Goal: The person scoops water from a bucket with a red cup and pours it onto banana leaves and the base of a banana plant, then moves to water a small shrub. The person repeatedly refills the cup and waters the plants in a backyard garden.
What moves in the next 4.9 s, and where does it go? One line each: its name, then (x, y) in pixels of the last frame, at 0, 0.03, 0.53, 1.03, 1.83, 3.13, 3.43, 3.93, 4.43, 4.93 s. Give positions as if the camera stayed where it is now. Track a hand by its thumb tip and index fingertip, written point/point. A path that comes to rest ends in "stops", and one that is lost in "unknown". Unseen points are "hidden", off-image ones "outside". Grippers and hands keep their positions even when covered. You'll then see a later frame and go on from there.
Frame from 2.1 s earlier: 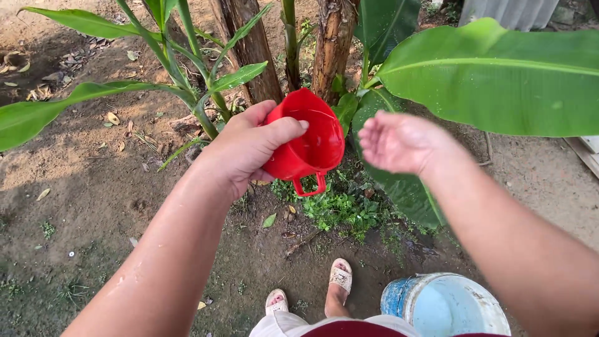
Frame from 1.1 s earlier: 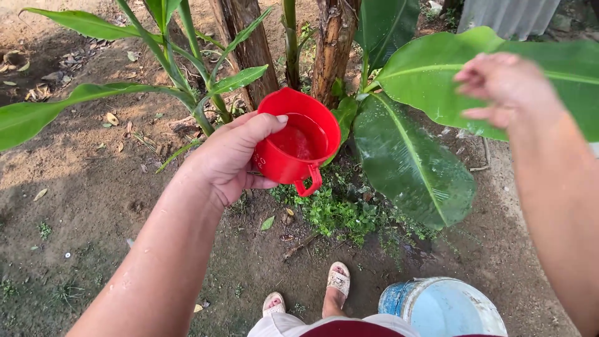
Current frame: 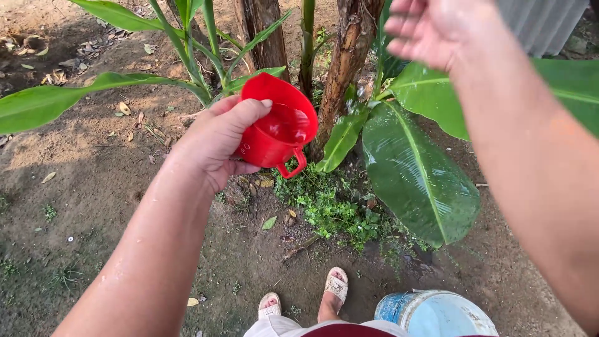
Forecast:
red plastic cup with handle: (277, 122) (282, 122) (314, 128) (292, 131) (324, 136) (321, 136) (334, 138) (337, 115) (258, 123) (334, 116)
left hand: (268, 105)/(257, 98) (275, 105)/(265, 97) (317, 117)/(284, 95) (284, 113)/(278, 112) (338, 127)/(301, 105) (320, 123)/(300, 108) (337, 119)/(323, 115) (358, 108)/(326, 58) (250, 95)/(243, 94) (356, 114)/(328, 77)
right hand: outside/(399, 5) (404, 5)/(391, 24) (347, 123)/(338, 128) unknown

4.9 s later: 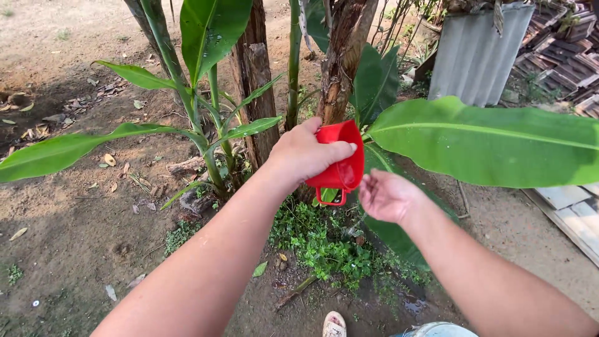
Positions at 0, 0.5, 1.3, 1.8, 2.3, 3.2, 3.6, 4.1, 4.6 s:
red plastic cup with handle: (338, 156) (336, 148) (400, 155) (348, 127) (368, 142) (304, 137) (319, 176) (404, 246) outside
left hand: (357, 153)/(329, 128) (356, 136)/(318, 123) (415, 164)/(386, 118) (366, 120)/(326, 98) (385, 140)/(346, 112) (310, 131)/(269, 111) (317, 162)/(284, 168) (409, 239)/(367, 233) (447, 284)/(413, 276)
right hand: (376, 169)/(369, 177) (394, 120)/(398, 135) (394, 172)/(392, 174) (414, 98)/(414, 117) (405, 155)/(396, 160) (458, 77)/(444, 85) (367, 170)/(363, 178) (431, 264)/(422, 267) outside

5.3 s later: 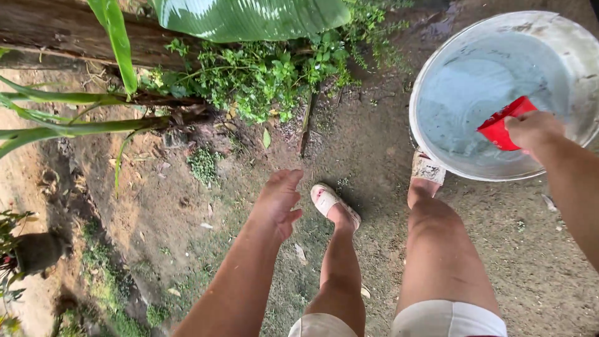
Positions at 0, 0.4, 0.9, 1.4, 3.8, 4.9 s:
red plastic cup with handle: (507, 124) (507, 107) outside hidden hidden hidden
left hand: (304, 169)/(292, 172) (317, 158)/(313, 159) (218, 74)/(252, 82) outside unknown
right hand: (507, 118)/(510, 131) (524, 130)/(527, 127) outside unknown

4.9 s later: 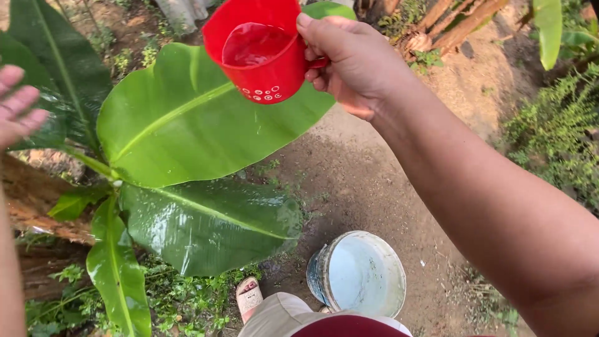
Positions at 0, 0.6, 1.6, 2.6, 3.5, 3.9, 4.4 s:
red plastic cup with handle: (256, 49) outside (97, 86) (134, 66) (77, 62) (168, 86) (163, 102)
left hand: (38, 112)/(15, 68) (26, 166)/(34, 157) outside (46, 117)/(64, 110) (83, 136)/(90, 139) outside outside/(32, 99)
right hand: (298, 20)/(321, 48) (19, 24)/(68, 50) (143, 51)/(174, 69) (172, 28)/(205, 57) (97, 39)/(144, 58) (208, 60)/(229, 83) (190, 83)/(221, 101)

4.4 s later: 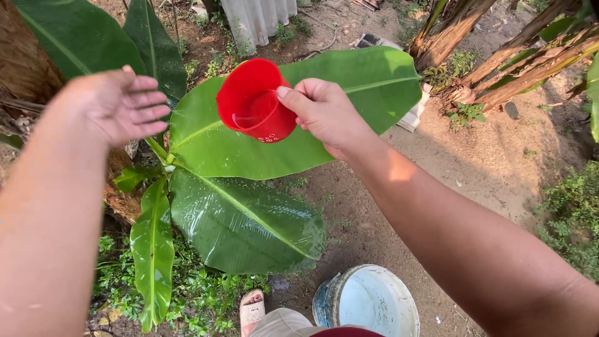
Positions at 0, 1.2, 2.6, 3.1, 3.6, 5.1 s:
red plastic cup with handle: (256, 101) (218, 94) outside (45, 181) outside (267, 142)
left hand: (132, 73)/(158, 84) (132, 72)/(153, 108) outside (56, 189)/outside outside (270, 158)/(224, 130)
right hand: (279, 91)/(301, 109) (253, 86)/(258, 105) unknown

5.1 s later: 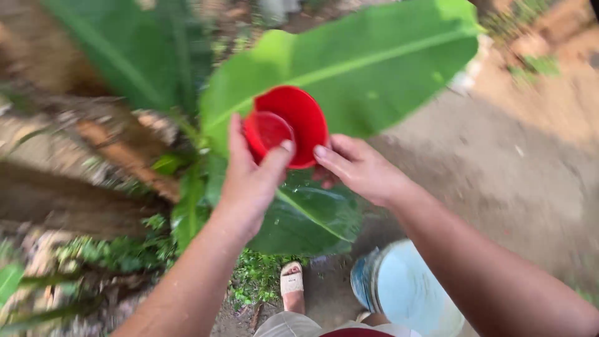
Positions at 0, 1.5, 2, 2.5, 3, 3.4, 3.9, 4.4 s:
red plastic cup with handle: (285, 128) outside outside hidden hidden hidden hidden hidden
left hand: (288, 149)/(238, 119) outside outside outside outside unknown
right hand: (317, 156)/(311, 163) outside outside unknown

